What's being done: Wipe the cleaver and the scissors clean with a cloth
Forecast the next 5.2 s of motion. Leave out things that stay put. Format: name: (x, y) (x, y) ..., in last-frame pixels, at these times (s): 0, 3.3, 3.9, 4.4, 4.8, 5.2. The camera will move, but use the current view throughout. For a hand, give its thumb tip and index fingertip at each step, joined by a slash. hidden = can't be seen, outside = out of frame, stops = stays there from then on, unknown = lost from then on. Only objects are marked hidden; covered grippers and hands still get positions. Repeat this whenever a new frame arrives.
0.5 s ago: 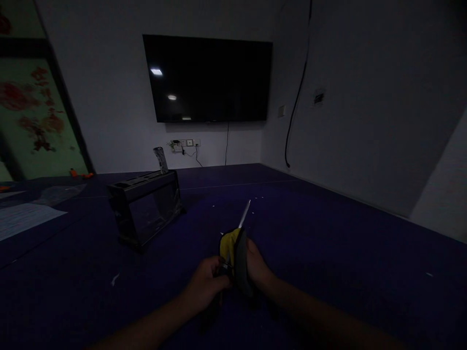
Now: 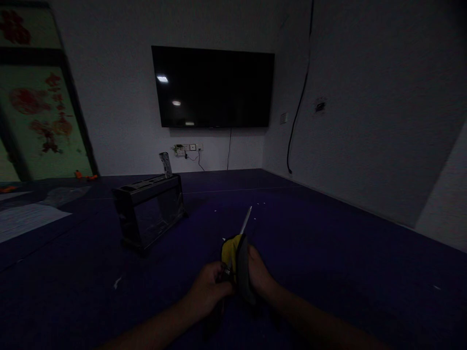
left hand: (232, 290)/(234, 283) (236, 289)/(237, 282) (239, 286)/(232, 282) (234, 279)/(232, 289) (238, 281)/(230, 283) (235, 271)/(228, 280)

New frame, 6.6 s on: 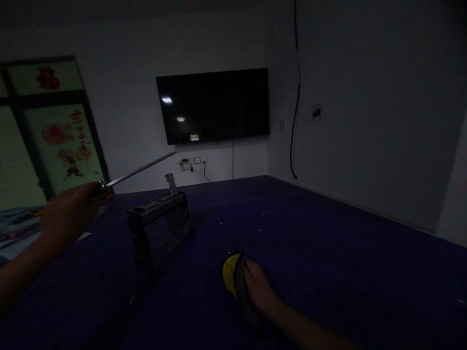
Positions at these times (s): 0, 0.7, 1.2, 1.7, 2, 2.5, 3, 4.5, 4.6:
black-handled sharpening steel: (120, 180) (105, 195) (132, 169) (155, 167) (154, 176) (154, 180) (157, 185) (173, 159) (183, 159)
yellow and grey cloth: (238, 282) (236, 282) (236, 281) (237, 281) (237, 280) (237, 282) (237, 281) (241, 296) (241, 296)
black knife holder with clear sides: (161, 227) (161, 227) (161, 227) (161, 227) (161, 227) (161, 227) (161, 227) (179, 209) (193, 208)
steel cleaver with patterned handle: (172, 186) (172, 186) (172, 186) (172, 186) (172, 186) (172, 186) (172, 186) (195, 164) (205, 162)
left hand: (103, 195)/(98, 190) (86, 198)/(86, 198) (114, 155)/(129, 159) (152, 153)/(155, 156) (156, 167)/(157, 176) (162, 197)/(161, 205) (140, 189)/(113, 188) (153, 186)/(140, 183) (161, 186)/(154, 181)
right hand: (237, 262)/(235, 277) (237, 263)/(235, 277) (237, 262)/(234, 275) (237, 263)/(232, 273) (237, 264)/(233, 275) (237, 263)/(232, 275) (236, 263)/(234, 277) (230, 202)/(238, 185) (231, 189)/(238, 175)

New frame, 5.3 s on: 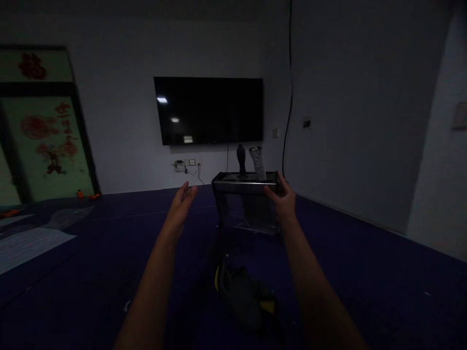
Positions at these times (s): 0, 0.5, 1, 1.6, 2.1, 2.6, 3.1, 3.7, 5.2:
black-handled sharpening steel: (242, 160) (288, 170) (293, 176) stops
yellow and grey cloth: (243, 296) (243, 296) (243, 296) (243, 296) (243, 296) (267, 259) (314, 236) (316, 264) (316, 264)
black knife holder with clear sides: (247, 203) (292, 210) (296, 215) stops
steel cleaver with patterned handle: (259, 167) (298, 177) (303, 183) stops
left hand: (195, 188)/(191, 183) (188, 190)/(189, 203) (178, 191)/(187, 196) (179, 191)/(187, 194) (192, 200)/(202, 210) (225, 277)/(223, 292) (226, 277)/(223, 295) (226, 276)/(226, 287) (219, 286)/(227, 285)
right hand: (265, 188)/(277, 173) (297, 196)/(328, 190) (301, 202)/(331, 199) (298, 199)/(333, 195) (216, 253)/(220, 244) (293, 226)/(288, 224) (328, 228)/(337, 221) (261, 242)/(257, 229) (225, 282)/(210, 268)

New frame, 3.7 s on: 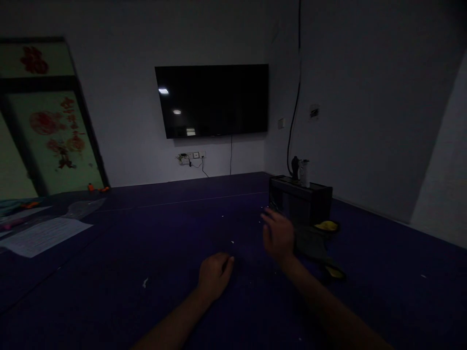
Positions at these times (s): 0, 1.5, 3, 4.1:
left hand: (232, 259)/(232, 269) (226, 268)/(233, 267) (228, 262)/(235, 260) (236, 263)/(231, 277)
right hand: (265, 229)/(261, 218) (231, 264)/(217, 252) (234, 256)/(224, 242) (301, 186)/(334, 182)

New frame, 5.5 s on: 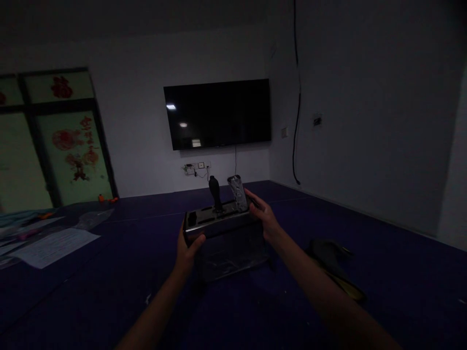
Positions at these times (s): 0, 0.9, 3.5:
black-handled sharpening steel: (215, 193) (174, 193) (169, 193)
yellow and grey cloth: (333, 265) (333, 265) (236, 300)
black knife holder with clear sides: (227, 241) (174, 232) (173, 231)
steel cleaver with patterned handle: (239, 198) (189, 192) (183, 191)
right hand: (249, 206)/(245, 192) (284, 188)/(274, 189) (239, 262)/(229, 272)

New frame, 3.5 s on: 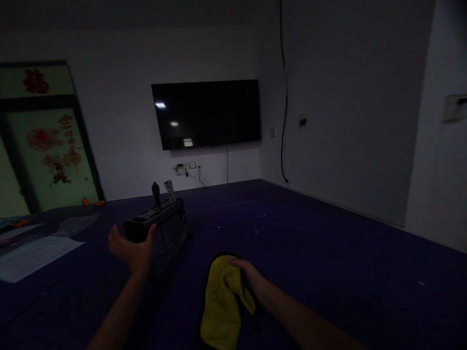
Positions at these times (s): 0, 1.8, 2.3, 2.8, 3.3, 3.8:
yellow and grey cloth: (224, 299) (226, 300) (225, 293) (224, 285) (223, 276) (250, 233)
steel cleaver with patterned handle: (171, 193) (176, 160) (229, 257) (228, 252) (232, 246) (221, 251)
left hand: (154, 227)/(115, 224) (180, 132)/(178, 134) (245, 301)/(261, 297) (238, 296)/(252, 287) (242, 279)/(244, 287) (240, 276)/(237, 290)

